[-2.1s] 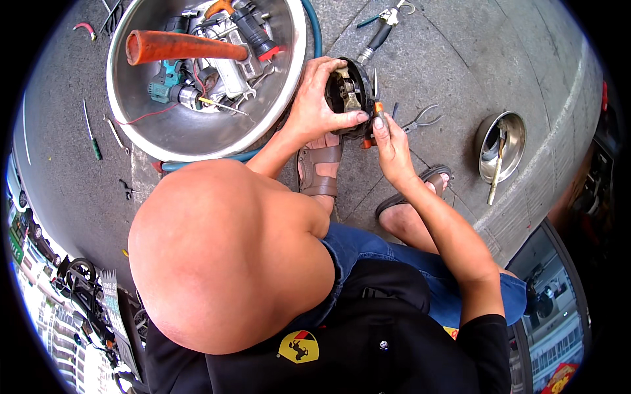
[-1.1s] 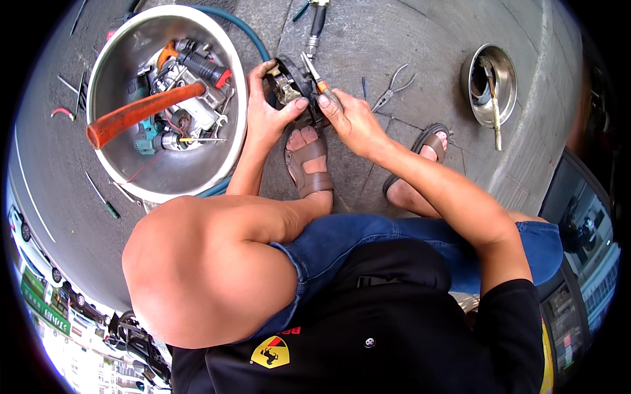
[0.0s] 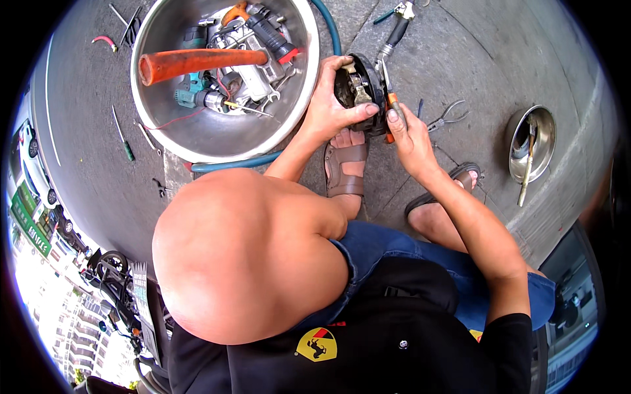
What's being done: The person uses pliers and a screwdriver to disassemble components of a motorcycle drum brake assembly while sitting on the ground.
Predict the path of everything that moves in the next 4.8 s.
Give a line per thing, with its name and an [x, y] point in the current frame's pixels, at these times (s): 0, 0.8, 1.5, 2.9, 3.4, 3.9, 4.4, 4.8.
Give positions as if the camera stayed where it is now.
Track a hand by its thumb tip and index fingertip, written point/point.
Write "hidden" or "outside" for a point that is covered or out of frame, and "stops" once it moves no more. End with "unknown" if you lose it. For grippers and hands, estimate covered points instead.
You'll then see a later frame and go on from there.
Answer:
round drum brake assembly: [360, 94] [408, 97] [407, 104] [403, 116] stops
orange-handled needle-nose pliers: [390, 98] [442, 107] [444, 84] [397, 137] [407, 140] [395, 144] [399, 142] [416, 144]
left hand: [378, 112]/[348, 61] [418, 125]/[409, 71] [379, 99]/[378, 68] [390, 106]/[391, 87] [387, 106]/[391, 88] [383, 105]/[389, 89] [386, 105]/[385, 88] [390, 106]/[389, 82]
right hand: [390, 111]/[390, 112] [441, 108]/[431, 111] [437, 91]/[440, 94] [411, 139]/[393, 138] [415, 145]/[399, 143] [408, 143]/[388, 145] [408, 143]/[396, 143] [421, 143]/[405, 149]

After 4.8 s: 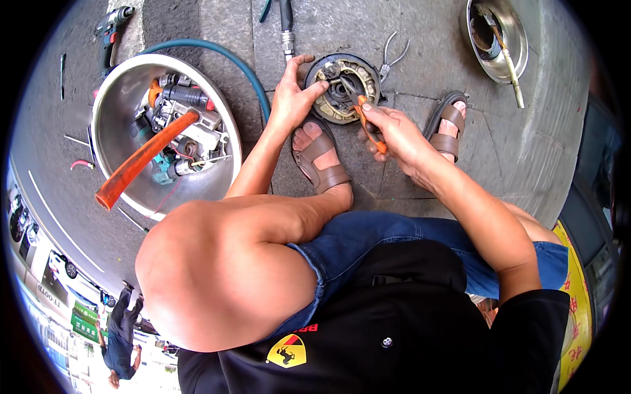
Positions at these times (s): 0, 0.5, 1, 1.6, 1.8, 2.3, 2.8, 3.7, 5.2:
round drum brake assembly: [342, 88] [344, 87] [358, 87] [341, 90] [340, 92] [339, 102] [338, 103] [342, 103] [347, 102]
orange-handled needle-nose pliers: [364, 106] [385, 90] [405, 74] [370, 90] [371, 88] [367, 100] [368, 97] [370, 98] [372, 104]
left hand: [324, 84]/[312, 62] [331, 85]/[318, 56] [313, 106]/[302, 76] [327, 87]/[318, 61] [328, 90]/[319, 68] [326, 106]/[322, 74] [322, 103]/[321, 75] [329, 102]/[328, 75] [332, 106]/[327, 92]
right hand: [367, 104]/[356, 117] [382, 72]/[388, 91] [394, 63]/[397, 82] [380, 95]/[381, 97] [379, 96]/[381, 97] [379, 112]/[383, 107] [381, 105]/[381, 103] [381, 106]/[381, 112] [382, 113]/[385, 104]

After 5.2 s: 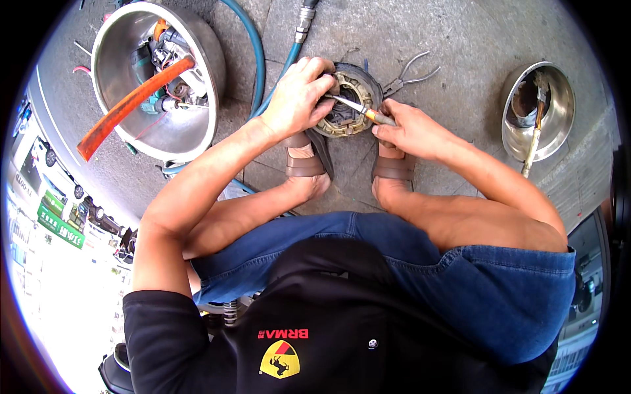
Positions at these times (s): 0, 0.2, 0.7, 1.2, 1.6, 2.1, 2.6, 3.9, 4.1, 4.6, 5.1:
orange-handled needle-nose pliers: [371, 114] [369, 111] [373, 114] [378, 115] [381, 115] [382, 115] [384, 114] [381, 117] stops
left hand: [328, 101]/[329, 86] [329, 102]/[329, 86] [342, 111]/[363, 73] [349, 109]/[360, 78] [351, 108]/[359, 77] [352, 107]/[360, 77] [353, 106]/[361, 77] [350, 103]/[363, 72] stops
right hand: [375, 129]/[385, 118] [373, 128]/[383, 121] [376, 127]/[382, 122] [381, 127]/[385, 127] [383, 125]/[386, 126] [382, 125]/[389, 123] [382, 125]/[390, 121] [378, 130]/[381, 133] [376, 130]/[379, 129] stops

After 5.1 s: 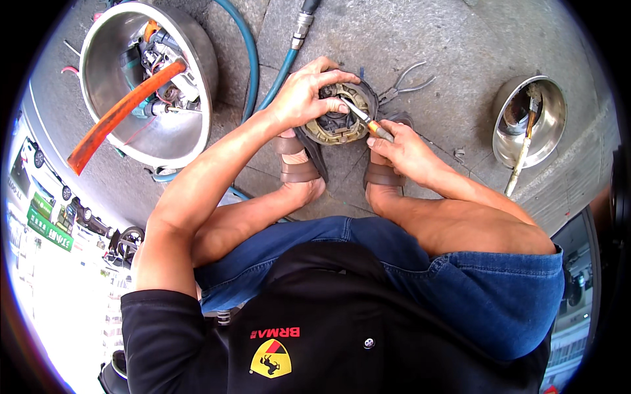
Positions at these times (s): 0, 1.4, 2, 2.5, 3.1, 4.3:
round drum brake assembly: [340, 109] [348, 101] [354, 37] [458, 67] stops
orange-handled needle-nose pliers: [372, 125] [387, 122] [461, 148] [483, 168] hidden hidden
small coiled metal spring: [459, 154] [459, 154] [459, 154] [459, 154] [454, 148] [467, 80]
left hand: [345, 111]/[356, 79] [341, 92]/[323, 53] [390, 15]/outside [382, 9]/[378, 3] [393, 52]/[387, 45] unknown
right hand: [370, 141]/[373, 134] [383, 111]/[388, 104] [458, 123]/[452, 127] [466, 171]/[473, 165] [445, 148]/[459, 135] [463, 76]/[466, 64]

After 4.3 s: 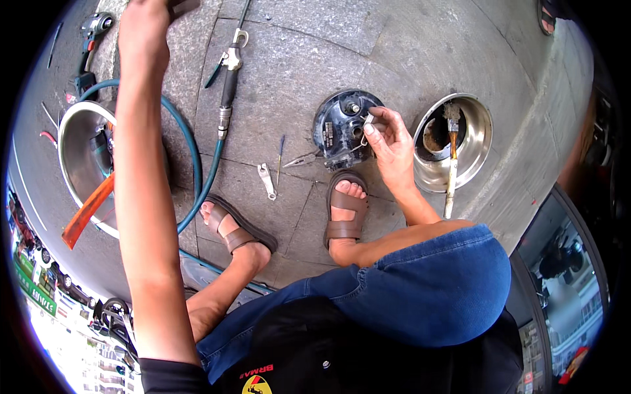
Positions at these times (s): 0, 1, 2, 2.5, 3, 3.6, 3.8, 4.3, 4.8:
round drum brake assembly: [347, 128] [345, 132] [338, 129] [329, 71] stops
flat silver brake lever arm: [267, 181] [267, 181] [267, 181] [266, 177] [290, 141] [271, 140] [228, 144] [295, 66] [298, 71]
small coiled metal spring: [367, 130] [350, 106] [349, 107] hidden hidden hidden hidden hidden hidden
left hand: outside [337, 90]/[336, 82] [333, 83]/[336, 70] [272, 178]/[252, 176] [299, 153]/[290, 137] [280, 145]/[270, 138] [243, 143]/[234, 140] [290, 68]/[290, 62] [291, 75]/[291, 68]
right hand: [365, 127]/[370, 113] [349, 114]/[357, 93] [349, 110]/[358, 93] [369, 121]/[375, 111] [373, 143]/[370, 146] [381, 119]/[376, 109] [391, 157]/[384, 152] [402, 148]/[395, 144] [333, 149]/[332, 144]

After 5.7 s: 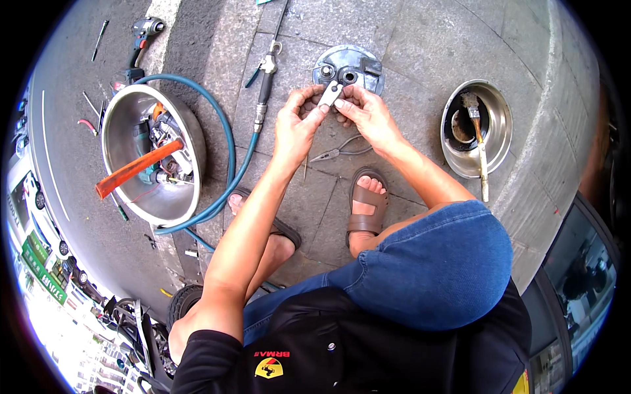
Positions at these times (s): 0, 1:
flat silver brake lever arm: [330, 96] [322, 75]
left hand: [327, 108]/[321, 90] [316, 81]/[316, 76]
right hand: [336, 102]/[334, 98] [338, 116]/[340, 114]

